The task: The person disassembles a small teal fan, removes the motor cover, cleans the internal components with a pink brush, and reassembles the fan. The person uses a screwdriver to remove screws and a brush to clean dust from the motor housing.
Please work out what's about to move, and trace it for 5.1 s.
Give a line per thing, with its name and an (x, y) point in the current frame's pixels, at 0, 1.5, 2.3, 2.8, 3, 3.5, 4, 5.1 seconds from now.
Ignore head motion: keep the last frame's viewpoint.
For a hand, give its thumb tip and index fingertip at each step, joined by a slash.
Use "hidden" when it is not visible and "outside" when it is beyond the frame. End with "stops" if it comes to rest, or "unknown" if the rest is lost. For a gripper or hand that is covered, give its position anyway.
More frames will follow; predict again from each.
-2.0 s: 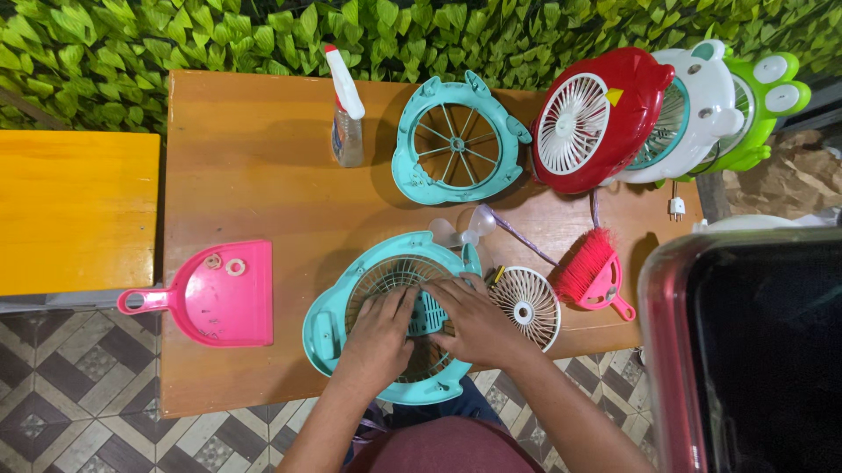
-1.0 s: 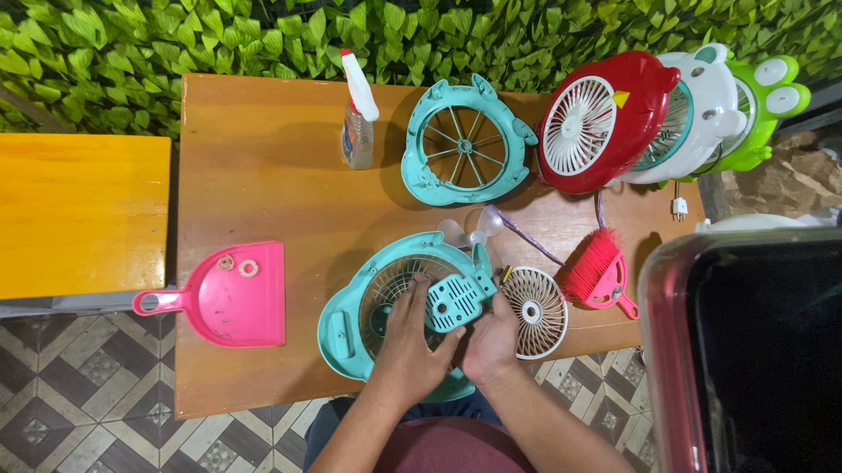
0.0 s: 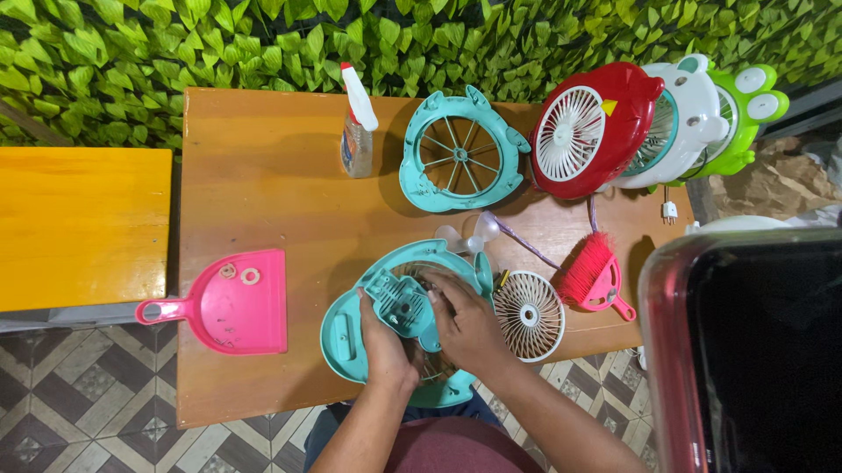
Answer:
teal slotted motor cover: (403, 306) (419, 322) (435, 316) (439, 309) (438, 303) (427, 285) (432, 294) (443, 297)
left hand: (360, 289)/(396, 272) (395, 315)/(418, 306) (435, 316)/(440, 308) (434, 310)/(441, 307) (428, 305)/(438, 302) (403, 296)/(415, 292) (392, 309)/(411, 313) (429, 323)/(435, 322)
right hand: (430, 293)/(424, 269) (436, 320)/(433, 310) (459, 314)/(449, 296) (462, 306)/(448, 290) (456, 298)/(444, 286) (422, 319)/(429, 249) (442, 332)/(435, 274) (444, 335)/(447, 287)

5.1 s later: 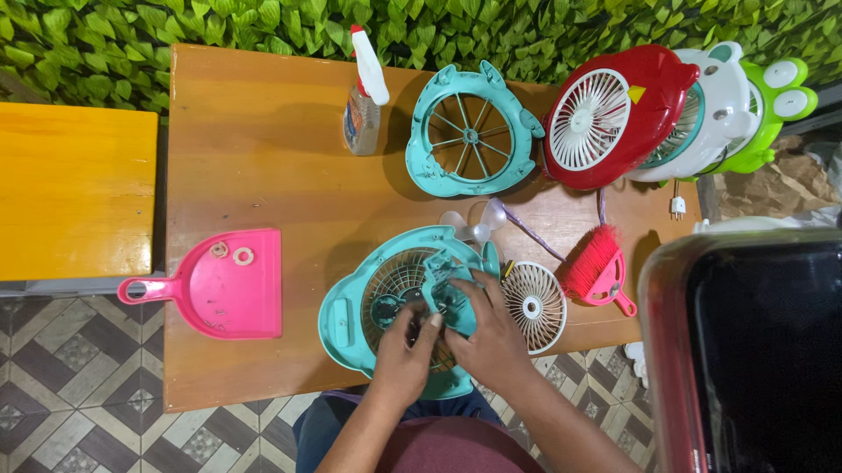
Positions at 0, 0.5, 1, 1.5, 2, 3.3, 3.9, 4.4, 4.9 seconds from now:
teal slotted motor cover: (449, 289) (445, 297) (467, 301) (485, 309) (483, 311) (472, 285) (477, 290) (485, 285) (486, 282)
left hand: (433, 315)/(438, 313) (433, 328)/(428, 325) (469, 333)/(451, 328) (492, 339)/(479, 329) (466, 323)/(472, 329) (243, 282)/(233, 285) (259, 272)/(234, 273) (238, 222)/(242, 213) (241, 220)/(242, 215)
right hand: (448, 327)/(453, 278) (443, 324)/(448, 317) (475, 329)/(475, 320) (499, 337)/(497, 322) (485, 335)/(486, 324) (453, 313)/(471, 280) (459, 316)/(475, 287) (465, 314)/(482, 286) (465, 311)/(485, 284)

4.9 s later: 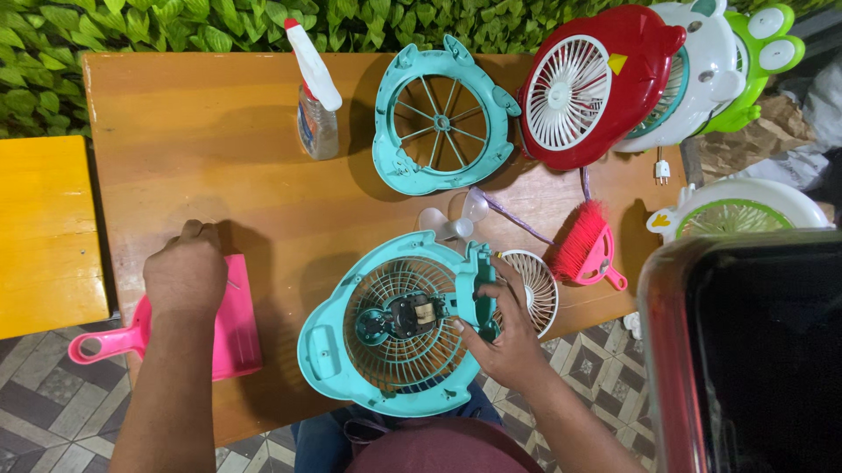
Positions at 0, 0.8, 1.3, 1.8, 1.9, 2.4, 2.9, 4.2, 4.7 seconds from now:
teal slotted motor cover: (476, 289) (475, 292) (513, 264) (492, 249) (484, 250) (489, 261) (491, 265) (487, 266) hidden
left hand: (204, 249)/(205, 242) (229, 323)/(223, 317) (257, 332)/(250, 335) (378, 360)/(377, 334) (381, 354)/(378, 333) (388, 351)/(374, 318) (389, 349)/(380, 325) (382, 351)/(377, 328) (384, 352)/(377, 330)
right hand: (457, 323)/(475, 292) (459, 323)/(475, 294) (495, 291)/(516, 261) (495, 281)/(496, 244) (491, 280)/(486, 242) (515, 255)/(520, 253) (507, 253)/(512, 253) (492, 267)/(496, 256) (505, 270)/(506, 261)

